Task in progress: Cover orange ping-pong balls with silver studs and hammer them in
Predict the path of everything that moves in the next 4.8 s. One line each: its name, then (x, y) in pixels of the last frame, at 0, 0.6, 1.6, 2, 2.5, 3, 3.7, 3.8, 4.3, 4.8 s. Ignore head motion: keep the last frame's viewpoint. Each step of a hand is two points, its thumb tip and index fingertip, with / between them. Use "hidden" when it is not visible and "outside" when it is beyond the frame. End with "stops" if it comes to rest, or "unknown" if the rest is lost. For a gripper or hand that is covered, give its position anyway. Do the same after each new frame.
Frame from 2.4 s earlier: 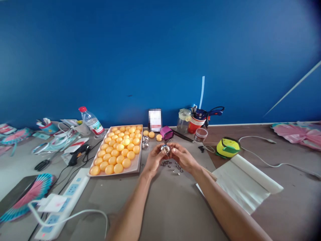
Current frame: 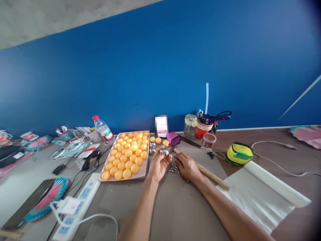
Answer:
silver-studded ball: (165, 153) (166, 153) (166, 152) (166, 151) (169, 154) (172, 154) (173, 156) (173, 157) (167, 154) (166, 154)
left hand: (165, 155)/(163, 147) (168, 157)/(165, 150) (168, 155)/(164, 148) (169, 155)/(164, 147) (171, 157)/(168, 148) (174, 159)/(171, 149) (175, 162)/(174, 152) (176, 161)/(174, 152) (169, 155)/(167, 149) (166, 154)/(167, 153)
right hand: (177, 161)/(173, 159) (178, 161)/(174, 160) (172, 168)/(171, 169) (179, 162)/(178, 163) (176, 158)/(174, 156) (177, 157)/(177, 156) (177, 160)/(175, 156) (177, 159)/(175, 155) (185, 152)/(182, 150) (181, 156)/(178, 155)

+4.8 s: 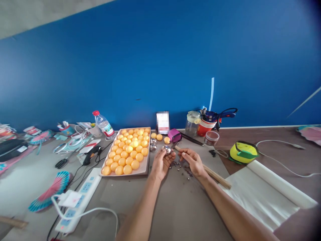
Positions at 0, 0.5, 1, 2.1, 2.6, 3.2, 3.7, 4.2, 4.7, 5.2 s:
silver-studded ball: (167, 150) (167, 149) (162, 150) (161, 153) (161, 153) (160, 153) stops
wooden-handled hammer: (206, 169) (206, 169) (206, 169) (197, 162) (186, 155) (176, 154) (168, 162) (169, 157) stops
left hand: (166, 150)/(167, 149) (165, 149)/(166, 144) (159, 147)/(164, 144) (158, 147)/(165, 152) (158, 147)/(164, 149) (155, 147)/(160, 149) (156, 147)/(159, 151) (153, 147)/(157, 150) (156, 146)/(162, 152) (154, 146)/(160, 150)
right hand: (182, 153)/(179, 151) (181, 153)/(179, 153) (185, 152)/(183, 150) (187, 155)/(188, 155) (187, 157)/(188, 156) (181, 153)/(180, 157) (179, 158)/(182, 166) (180, 156)/(182, 162) (182, 157)/(184, 163) (181, 157)/(185, 164)

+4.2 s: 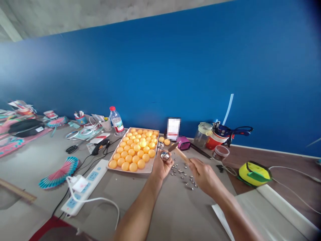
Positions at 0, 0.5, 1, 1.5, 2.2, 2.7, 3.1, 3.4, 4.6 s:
wooden-handled hammer: (186, 160) (185, 161) (185, 161) (192, 153) (189, 157) (185, 162) (185, 161) (182, 163) (187, 158)
left hand: (161, 149)/(165, 153) (165, 149)/(170, 156) (163, 149)/(168, 154) (163, 149)/(168, 155) (165, 150)/(170, 154) (162, 149)/(169, 153) (166, 150)/(169, 150) (165, 150)/(170, 151) (161, 150)/(172, 153)
right hand: (189, 163)/(190, 170) (191, 164)/(192, 171) (191, 164)/(193, 172) (195, 160)/(195, 168) (195, 161)/(194, 168) (192, 165)/(194, 173) (192, 164)/(193, 172) (190, 166)/(190, 172) (191, 163)/(193, 170)

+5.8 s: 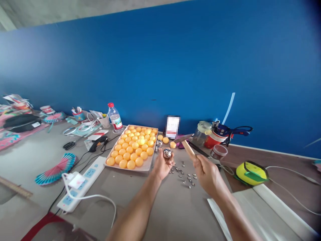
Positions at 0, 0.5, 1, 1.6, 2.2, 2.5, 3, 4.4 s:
wooden-handled hammer: (191, 153) (180, 160) (185, 155) (188, 154) (179, 161) (179, 160) (182, 157) (179, 163)
right hand: (192, 161)/(192, 167) (187, 164)/(188, 170) (188, 163)/(187, 169) (194, 160)/(195, 168) (185, 165)/(185, 171) (186, 165)/(186, 171) (187, 164)/(187, 170) (187, 166)/(187, 173)

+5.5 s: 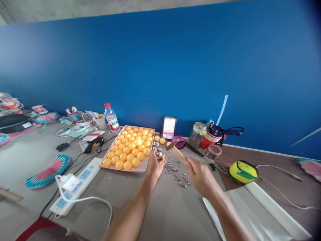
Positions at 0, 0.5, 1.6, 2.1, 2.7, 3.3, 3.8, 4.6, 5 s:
wooden-handled hammer: (182, 158) (187, 156) (175, 162) (180, 158) (179, 160) (191, 154) (186, 156) stops
left hand: (156, 147)/(160, 153) (155, 147)/(160, 152) (159, 150)/(160, 153) (158, 149)/(163, 152) (160, 150)/(165, 154) (155, 147)/(162, 152) (160, 149)/(162, 145) (159, 148)/(164, 148) (160, 148)/(165, 148)
right hand: (188, 164)/(187, 170) (193, 161)/(193, 167) (182, 166)/(182, 172) (185, 164)/(186, 171) (186, 164)/(187, 171) (196, 159)/(198, 167) (191, 162)/(191, 168) stops

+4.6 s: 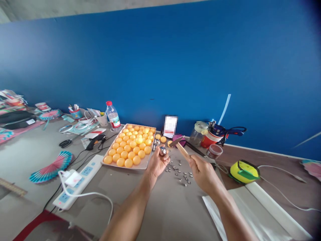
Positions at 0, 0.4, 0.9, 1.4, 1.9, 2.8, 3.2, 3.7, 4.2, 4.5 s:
wooden-handled hammer: (186, 155) (186, 155) (185, 154) (186, 155) (186, 155) (183, 154) (183, 154) (178, 158) (186, 154) (190, 153)
left hand: (160, 145)/(164, 146) (161, 146)/(165, 146) (160, 146)/(164, 147) (161, 147)/(165, 150) (161, 147)/(165, 149) (156, 145)/(161, 154) (157, 145)/(161, 154) (158, 145)/(164, 153) (159, 147)/(162, 155) (158, 146)/(163, 151)
right hand: (191, 160)/(193, 167) (191, 160)/(194, 167) (191, 160)/(192, 167) (191, 160)/(193, 166) (191, 159)/(193, 167) (187, 160)/(187, 166) (187, 160)/(186, 166) (186, 163)/(186, 169) (192, 160)/(194, 168) (196, 159)/(197, 166)

